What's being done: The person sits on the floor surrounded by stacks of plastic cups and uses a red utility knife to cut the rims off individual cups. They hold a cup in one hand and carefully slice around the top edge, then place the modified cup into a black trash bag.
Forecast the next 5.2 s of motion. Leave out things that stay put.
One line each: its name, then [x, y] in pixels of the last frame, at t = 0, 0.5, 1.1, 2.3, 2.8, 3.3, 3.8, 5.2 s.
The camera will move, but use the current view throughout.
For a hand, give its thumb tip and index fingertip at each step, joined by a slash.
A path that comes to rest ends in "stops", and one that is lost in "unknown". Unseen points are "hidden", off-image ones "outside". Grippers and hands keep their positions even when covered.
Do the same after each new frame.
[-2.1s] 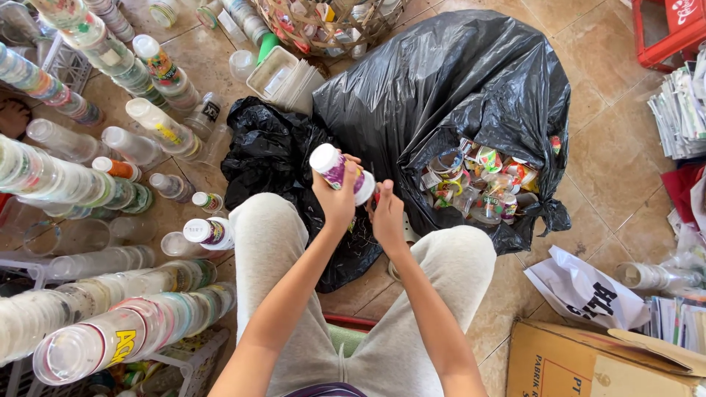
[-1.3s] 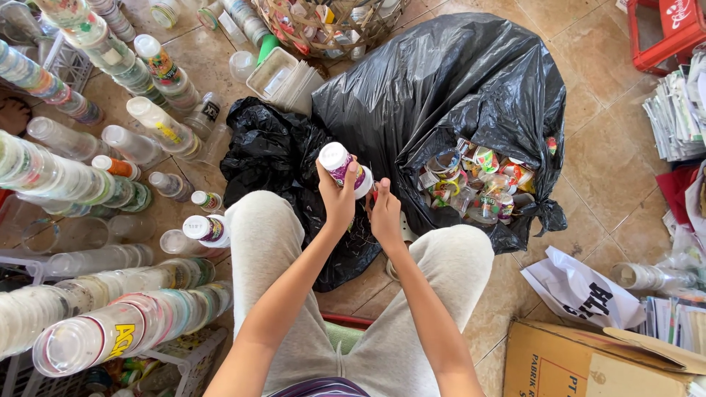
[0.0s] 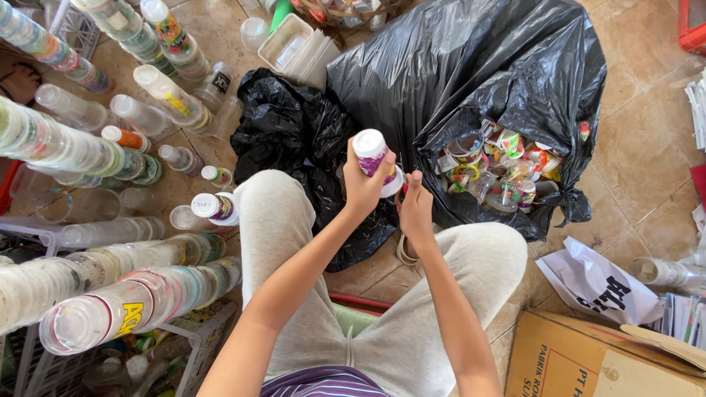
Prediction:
white plastic cup with purple label: [376, 161] [389, 151] [383, 145] [366, 150] [359, 152] [356, 152] [362, 160] [360, 163]
red utility knife: [405, 187] [412, 190] [410, 180] [396, 178] [386, 174] [386, 175] [393, 174] [408, 207]
left hand: [397, 155]/[376, 139] [406, 143]/[392, 127] [390, 135]/[377, 121] [380, 131]/[362, 126] [376, 138]/[363, 135] [365, 132]/[359, 135] [376, 144]/[367, 144] [358, 141]/[363, 130]
right hand: [420, 169]/[398, 204] [426, 174]/[404, 204] [428, 170]/[407, 199] [416, 165]/[392, 193] [400, 160]/[384, 192] [399, 160]/[390, 198] [409, 167]/[390, 194] [386, 190]/[388, 202]

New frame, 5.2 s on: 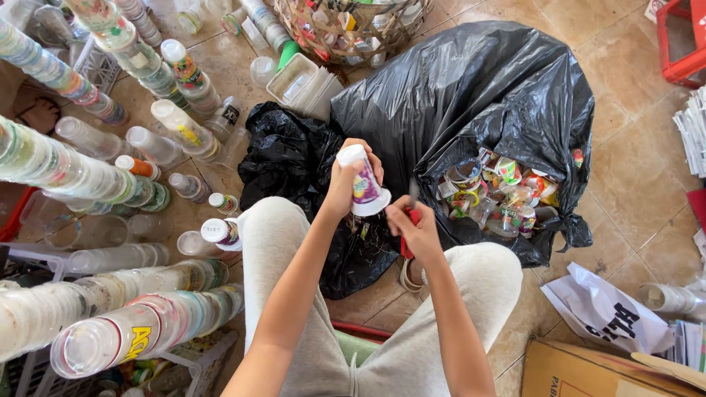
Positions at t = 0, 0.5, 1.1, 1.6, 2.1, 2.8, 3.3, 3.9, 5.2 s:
white plastic cup with purple label: [363, 181] [361, 192] [366, 196] [362, 188] [348, 177] [352, 179] [377, 189] [362, 185] [367, 183]
red utility knife: [409, 224] [409, 216] [406, 215] [408, 217] [396, 203] [391, 200] [403, 196] [394, 208] [401, 199]
left hand: [361, 160]/[366, 150] [370, 181]/[368, 164] [379, 185]/[376, 171] [370, 171]/[365, 161] [353, 160]/[337, 150] [368, 168]/[346, 157] [397, 186]/[378, 173] [380, 180]/[362, 165] [371, 174]/[358, 156]
right hand: [388, 207]/[389, 218] [383, 211]/[387, 203] [389, 202]/[388, 209] [389, 206]/[389, 216] [406, 199]/[399, 212] [398, 196]/[396, 209] [411, 205]/[414, 196] [401, 209]/[403, 211] [405, 211]/[411, 194]

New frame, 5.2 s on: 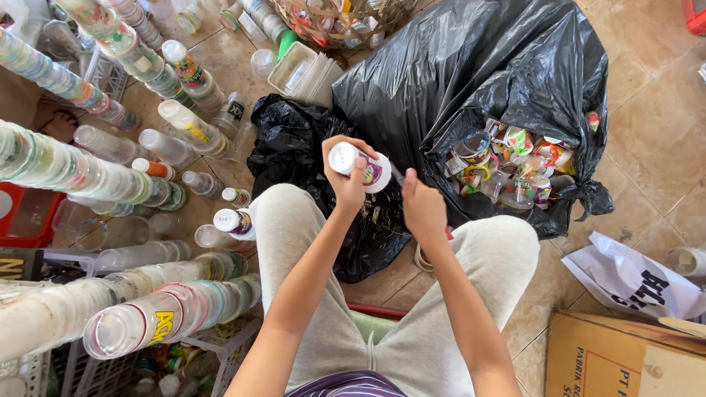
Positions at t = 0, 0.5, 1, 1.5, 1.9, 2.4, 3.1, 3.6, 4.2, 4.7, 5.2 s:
white plastic cup with purple label: [361, 167] [364, 173] [359, 170] [361, 167] [359, 164] [356, 163] [369, 170] [380, 176] [359, 175] [360, 182] [353, 176]
red utility knife: [402, 182] [400, 189] [403, 191] [400, 192] [397, 188] [395, 178] [401, 181] [435, 182] [402, 192] [396, 194] [392, 194]
left hand: [363, 157]/[350, 141] [365, 154]/[354, 148] [360, 151]/[348, 145] [364, 148]/[351, 144] [371, 147]/[355, 146] [367, 148]/[347, 150] [382, 160]/[364, 160] [389, 157]/[378, 148] [361, 157]/[345, 149] [363, 162]/[348, 156] [350, 155]/[337, 153]
right hand: [407, 194]/[412, 176] [408, 180]/[406, 206] [413, 180]/[409, 210] [408, 185]/[406, 211] [403, 178]/[399, 197] [403, 170]/[395, 196] [407, 168]/[403, 194] [445, 164]/[425, 190] [410, 185]/[409, 207] [406, 184]/[401, 214] [407, 187]/[398, 217]

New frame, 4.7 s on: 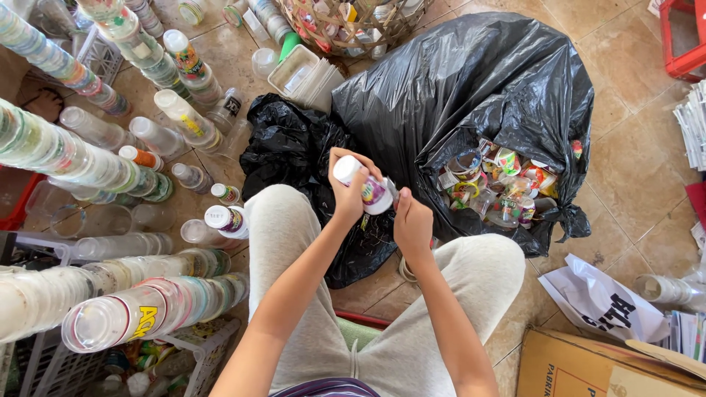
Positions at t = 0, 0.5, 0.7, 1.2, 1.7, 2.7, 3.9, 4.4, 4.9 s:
red utility knife: [396, 200] [392, 199] [396, 195] [400, 204] [402, 196] [413, 209] [410, 197] stops
left hand: [367, 166]/[353, 159] [355, 157]/[343, 155] [362, 163]/[350, 160] [365, 161]/[353, 155] [369, 171]/[357, 165] [367, 162]/[361, 152] [398, 182]/[383, 173] [367, 156]/[350, 150] [394, 179]/[376, 169]
right hand: [407, 191]/[399, 219] [408, 194]/[396, 222] [411, 190]/[400, 218] [416, 199]/[404, 227] [416, 189]/[404, 216] [398, 189]/[393, 202] [395, 187]/[392, 191] [389, 185]/[387, 187] [398, 188]/[392, 198]

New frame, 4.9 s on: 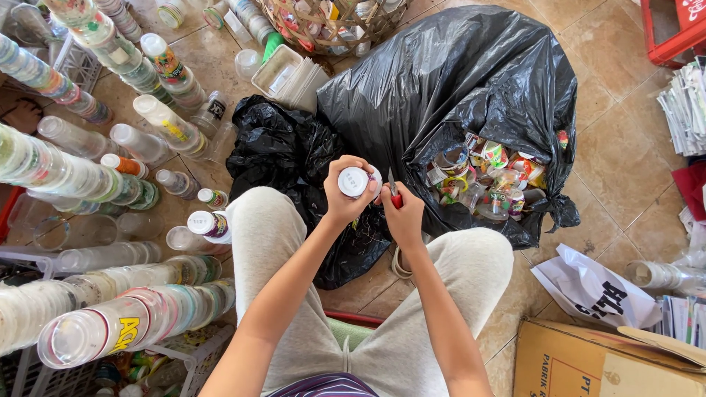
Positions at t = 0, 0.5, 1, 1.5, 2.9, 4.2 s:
white plastic cup with purple label: [356, 182] [371, 169] [366, 165] [371, 169] [370, 169] [229, 228]
red utility knife: [395, 197] [410, 206] [402, 204] [406, 198] [398, 195] [360, 188]
left hand: [378, 180]/[360, 169] [392, 210]/[380, 146] [394, 197]/[375, 155] [398, 199]/[383, 162] [389, 210]/[373, 159] [252, 227]/[210, 218]
right hand: [384, 188]/[378, 198] [401, 188]/[396, 189] [417, 187]/[391, 210] [421, 183]/[399, 209] [416, 173]/[394, 206] [374, 157]/[356, 189]

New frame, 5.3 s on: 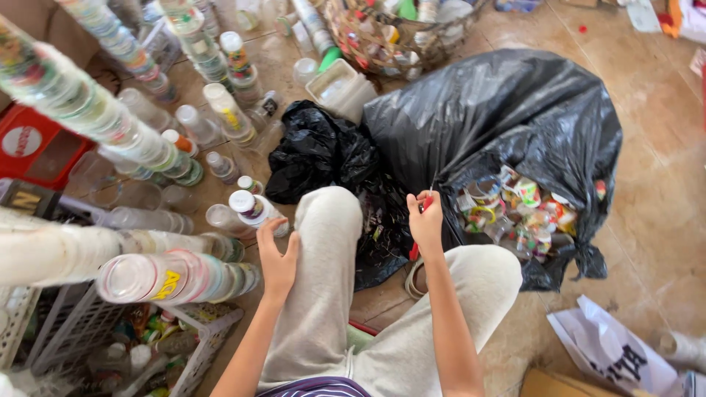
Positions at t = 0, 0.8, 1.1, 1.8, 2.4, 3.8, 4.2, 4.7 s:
red utility knife: [422, 213] [460, 239] [446, 241] [424, 212] [422, 212] [402, 196] stops
plastic cup with green and yellow label: hidden hidden hidden [492, 213] [498, 217] [430, 211] [430, 212] [430, 217]
left hand: [297, 234]/[288, 220] [451, 245]/[450, 245] [437, 242]/[442, 251] [424, 223]/[426, 225] [430, 225]/[424, 225] [426, 234]/[402, 209] [422, 230]/[396, 209] [416, 232]/[395, 208]
right hand: [410, 196]/[419, 200] [448, 226]/[444, 228] [437, 236]/[440, 231] [484, 219]/[489, 212] [497, 222]/[492, 219] [425, 229]/[474, 183] [436, 228]/[458, 189] [438, 235]/[455, 197]

